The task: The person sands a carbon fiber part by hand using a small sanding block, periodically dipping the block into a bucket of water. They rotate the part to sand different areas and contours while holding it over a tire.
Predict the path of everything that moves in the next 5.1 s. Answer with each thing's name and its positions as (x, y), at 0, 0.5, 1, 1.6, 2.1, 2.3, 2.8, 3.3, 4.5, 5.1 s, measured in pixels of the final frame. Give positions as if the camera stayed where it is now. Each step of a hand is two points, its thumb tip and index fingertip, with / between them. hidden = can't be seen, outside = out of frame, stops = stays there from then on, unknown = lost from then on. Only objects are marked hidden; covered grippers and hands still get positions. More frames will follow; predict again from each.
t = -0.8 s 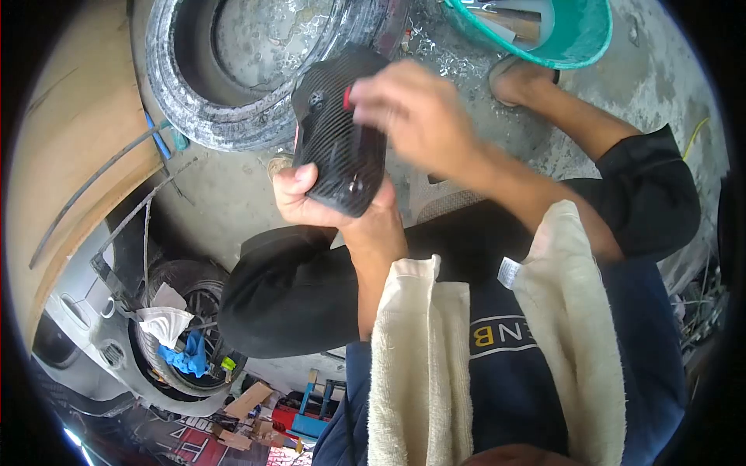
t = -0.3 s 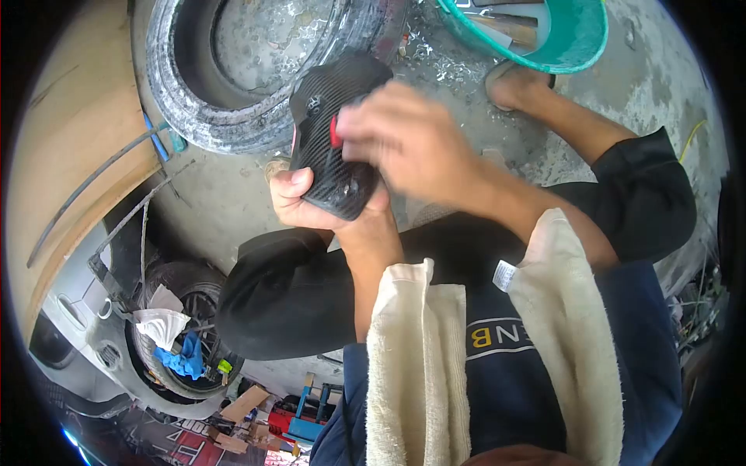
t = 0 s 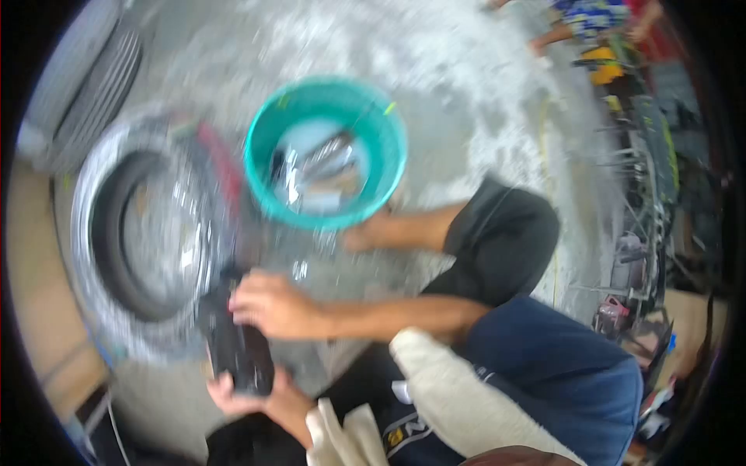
black carbon fiber part: (233, 336) (236, 334) (231, 324) (220, 309) (215, 318) (219, 314) (215, 332) (221, 344) (226, 338) (255, 305)
red and black sanding block: (235, 298) (248, 279) (263, 257) (241, 289) (239, 303) (237, 274) (237, 278) (235, 298) (253, 298) (254, 272)
left hand: (222, 370)/(221, 361) (222, 352)/(223, 330) (243, 351)/(248, 356) (249, 324)/(206, 309) (240, 336)/(200, 312) (243, 333)/(200, 311) (234, 349)/(192, 321) (230, 365)/(195, 327) (220, 385)/(200, 321) (262, 348)/(276, 309)
right hand: (241, 316)/(236, 302) (240, 302)/(241, 292) (255, 241)/(251, 234) (244, 293)/(232, 284) (244, 302)/(227, 298) (248, 278)/(236, 273) (249, 280)/(234, 274) (241, 299)/(232, 291) (248, 260)/(223, 273) (236, 246)/(229, 258)

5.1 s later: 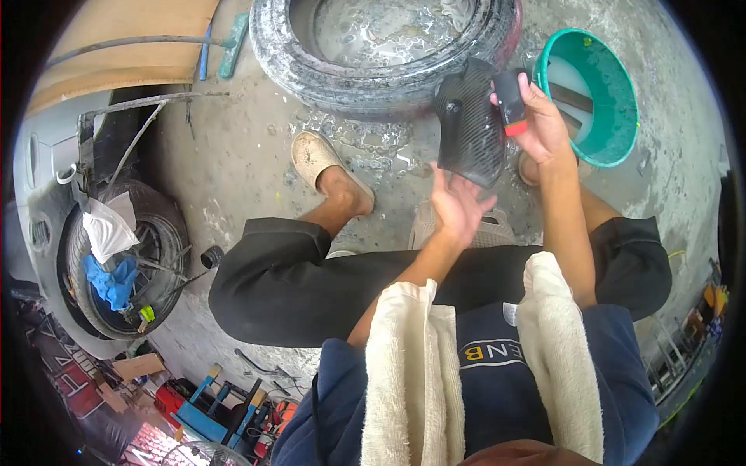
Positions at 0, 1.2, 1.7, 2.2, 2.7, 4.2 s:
black carbon fiber part: (471, 122) (463, 123) (423, 128) (469, 102) (448, 101) (346, 120)
red and black sanding block: (511, 103) (507, 102) (468, 110) (552, 100) hidden (409, 96)
left hand: (426, 158)/(463, 146) (528, 278)/(502, 287) (421, 171)/(387, 119) (452, 101)/(385, 48) (436, 119)/(354, 70) (412, 134)/(342, 87)
right hand: (524, 74)/(502, 74) (526, 74)/(497, 69) (490, 81)/(461, 79) (549, 72)/(536, 64) (563, 80)/(563, 78) (415, 97)/(415, 95)

